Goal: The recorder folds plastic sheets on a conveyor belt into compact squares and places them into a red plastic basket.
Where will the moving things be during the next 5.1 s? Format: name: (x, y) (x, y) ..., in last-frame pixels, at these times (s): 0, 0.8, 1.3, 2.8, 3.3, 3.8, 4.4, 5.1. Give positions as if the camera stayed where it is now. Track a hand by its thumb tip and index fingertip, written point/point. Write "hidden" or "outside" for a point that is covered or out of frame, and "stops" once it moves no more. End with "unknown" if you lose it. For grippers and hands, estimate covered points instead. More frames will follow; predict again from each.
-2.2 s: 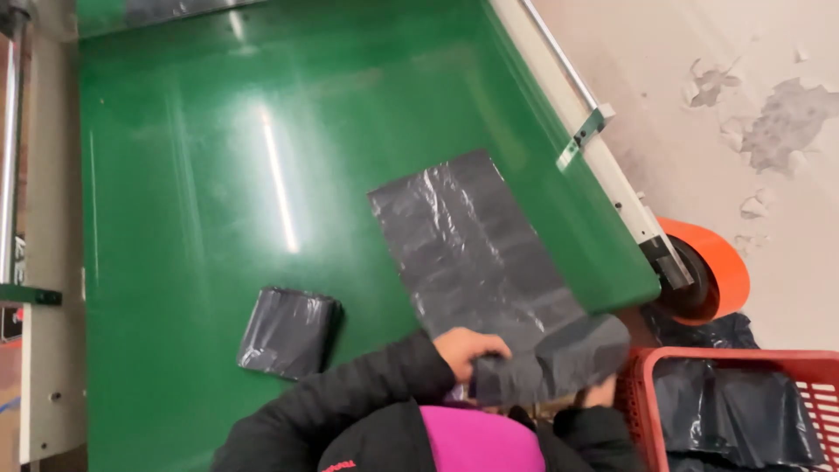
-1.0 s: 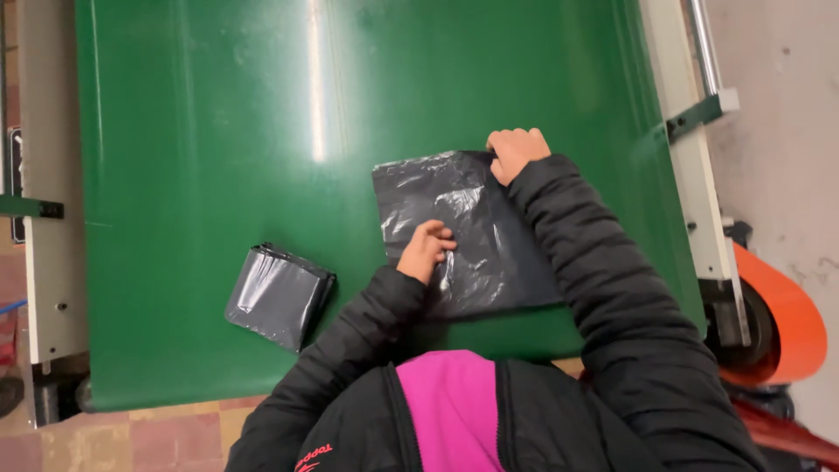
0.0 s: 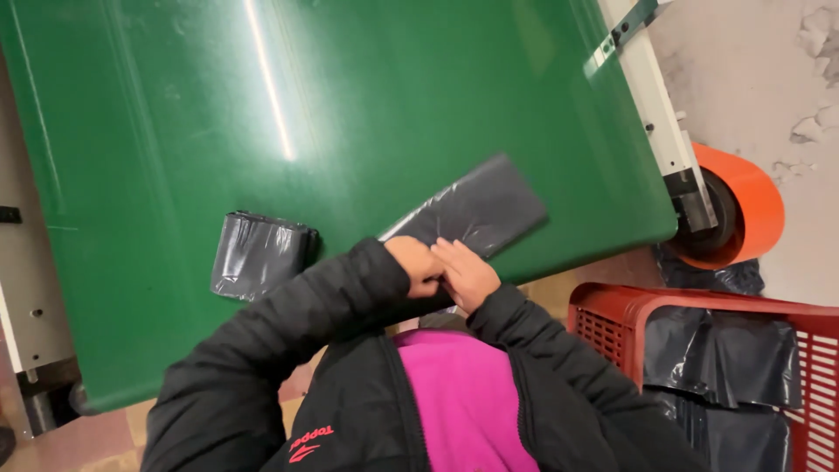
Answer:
folded black plastic sheet: (262, 257) (262, 257) (286, 211) hidden hidden hidden hidden hidden
black plastic sheet: (461, 220) (486, 220) (285, 208) (534, 404) (564, 424) (592, 406) (595, 348) (595, 348)
black plastic sheet: hidden hidden hidden hidden hidden (35, 134) (45, 182) outside
left hand: (434, 276)/(428, 268) (436, 220)/(423, 213) (236, 206)/(219, 208) outside/(582, 466) (509, 449)/(527, 439) (378, 372)/(376, 347) (141, 298)/(127, 277) outside
right hand: (447, 281)/(436, 255) (484, 237)/(490, 220) (294, 222)/(307, 182) (557, 441)/(559, 433) (555, 435)/(573, 427) (559, 392)/(569, 369) (265, 309)/(235, 275) (215, 142)/(210, 134)

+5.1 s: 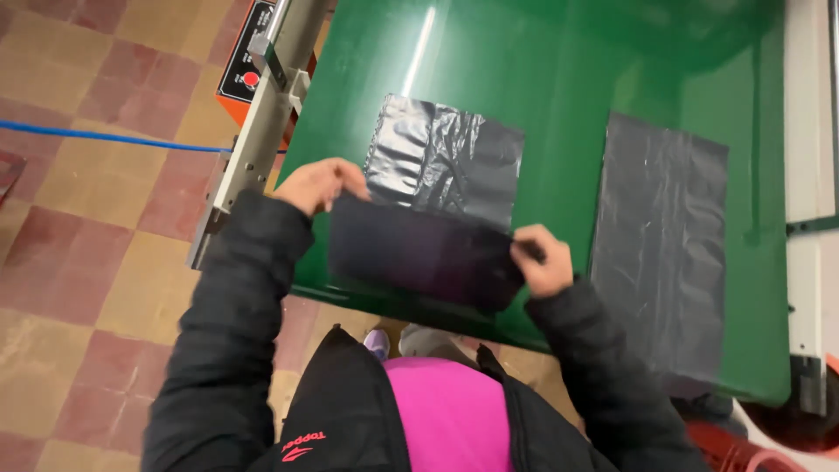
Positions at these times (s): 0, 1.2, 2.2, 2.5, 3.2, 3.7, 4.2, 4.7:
black plastic sheet: (433, 210) (436, 202) (446, 260) (453, 262) (479, 263) stops
black plastic sheet: (662, 249) (662, 249) (662, 249) (662, 249) (682, 278) (701, 293) (642, 247) (669, 243)
left hand: (337, 171)/(340, 195) (353, 155)/(406, 169) (398, 298)/(399, 294) (412, 244)/(419, 233) (578, 370)/(604, 362) (693, 389)/(696, 376) (602, 166)/(587, 164) (650, 181)/(640, 158)
right hand: (515, 248)/(517, 241) (489, 197)/(487, 191) (415, 306)/(409, 286) (464, 294)/(458, 283) (577, 391)/(589, 369) (754, 420)/(741, 418) (709, 219)/(725, 205) (703, 208)/(711, 196)

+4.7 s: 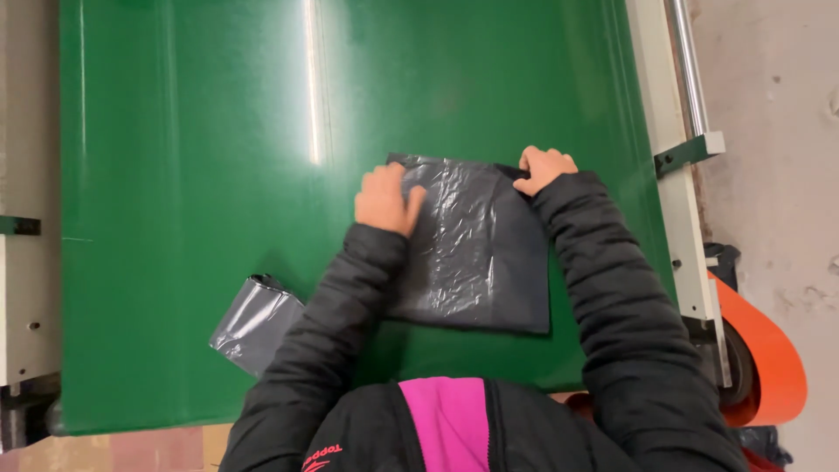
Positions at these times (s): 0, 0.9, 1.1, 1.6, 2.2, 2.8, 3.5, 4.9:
black plastic sheet: (254, 323) (254, 323) (254, 323) (254, 323) (254, 323) (309, 286) (329, 339) hidden
black plastic sheet: (467, 245) (482, 289) (480, 296) (506, 307) (524, 328) (310, 280) (333, 344) outside
left hand: (422, 190)/(403, 169) (420, 299)/(395, 262) (420, 320)/(423, 306) (475, 263)/(477, 292) (487, 324)/(473, 310) (282, 258)/(260, 257) (318, 316)/(315, 295) outside
right hand: (518, 183)/(526, 167) (530, 319)/(521, 310) (524, 331)/(517, 313) (516, 338)/(512, 324) (522, 341)/(531, 333) (330, 295)/(350, 267) (340, 348)/(388, 300) outside

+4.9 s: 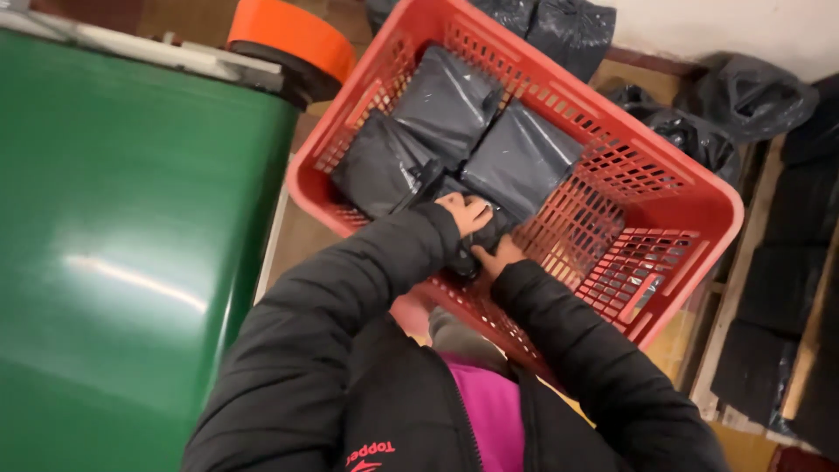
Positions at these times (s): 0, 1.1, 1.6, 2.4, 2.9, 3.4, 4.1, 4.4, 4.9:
black plastic sheet: hidden outside outside (2, 416) outside (36, 421) (1, 444) (59, 416) (63, 419)
left hand: (471, 237)/(490, 210) outside outside outside outside (12, 464)/(13, 459) outside (101, 446)/(102, 438) (17, 447)/(23, 466)
right hand: (474, 249)/(498, 241) (140, 406)/(81, 421) (36, 389)/(31, 387) outside outside (71, 392)/(52, 400) (32, 395)/outside (117, 446)/(98, 454) (104, 390)/(109, 393)

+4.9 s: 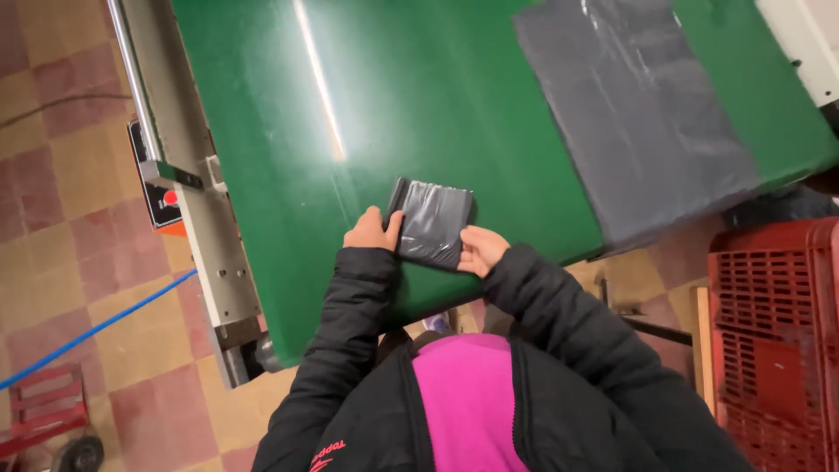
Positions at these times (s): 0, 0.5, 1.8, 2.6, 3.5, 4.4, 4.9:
black plastic sheet: (433, 224) (417, 250) (417, 250) (417, 250) (417, 250) (437, 248) (448, 247)
black plastic sheet: (632, 115) (615, 127) (594, 132) (622, 140) (636, 154) (442, 248) (446, 244)
left hand: (399, 212)/(377, 225) (591, 279)/(617, 263) (532, 104)/(512, 95) (554, 174)/(524, 159) (606, 139)/(594, 151) (412, 244)/(400, 243) (429, 233)/(403, 226)
right hand: (463, 231)/(449, 232) (600, 306)/(586, 298) (616, 62)/(616, 27) (685, 158)/(677, 150) (660, 181)/(653, 167) (476, 245)/(476, 225) (462, 249)/(475, 210)

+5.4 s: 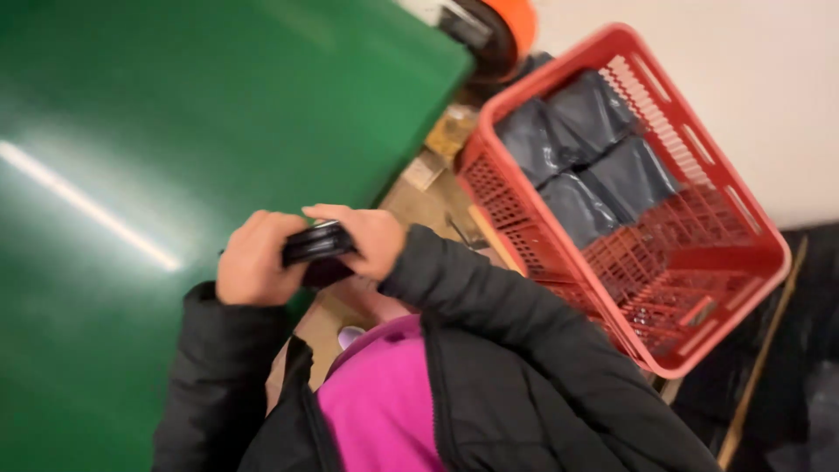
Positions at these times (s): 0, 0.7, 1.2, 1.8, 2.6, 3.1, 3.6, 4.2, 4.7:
black plastic sheet: (319, 246) (588, 252) (570, 246) (577, 231) hidden hidden hidden hidden hidden
black plastic sheet: hidden hidden hidden outside (34, 454) (108, 337) (91, 356) (74, 406) (70, 436)
left hand: (302, 254)/(302, 227) (576, 244)/(587, 234) (569, 257)/(569, 234) (368, 324)/(342, 330) outside outside/(3, 389) outside (19, 463)/(75, 399) outside
right hand: (339, 254)/(310, 207) (589, 257)/(593, 245) (559, 260)/(572, 264) (397, 306)/(401, 293) (286, 373)/(277, 373) (52, 256)/(48, 247) (74, 266)/(50, 244) (124, 363)/(104, 378) (190, 357)/(176, 367)

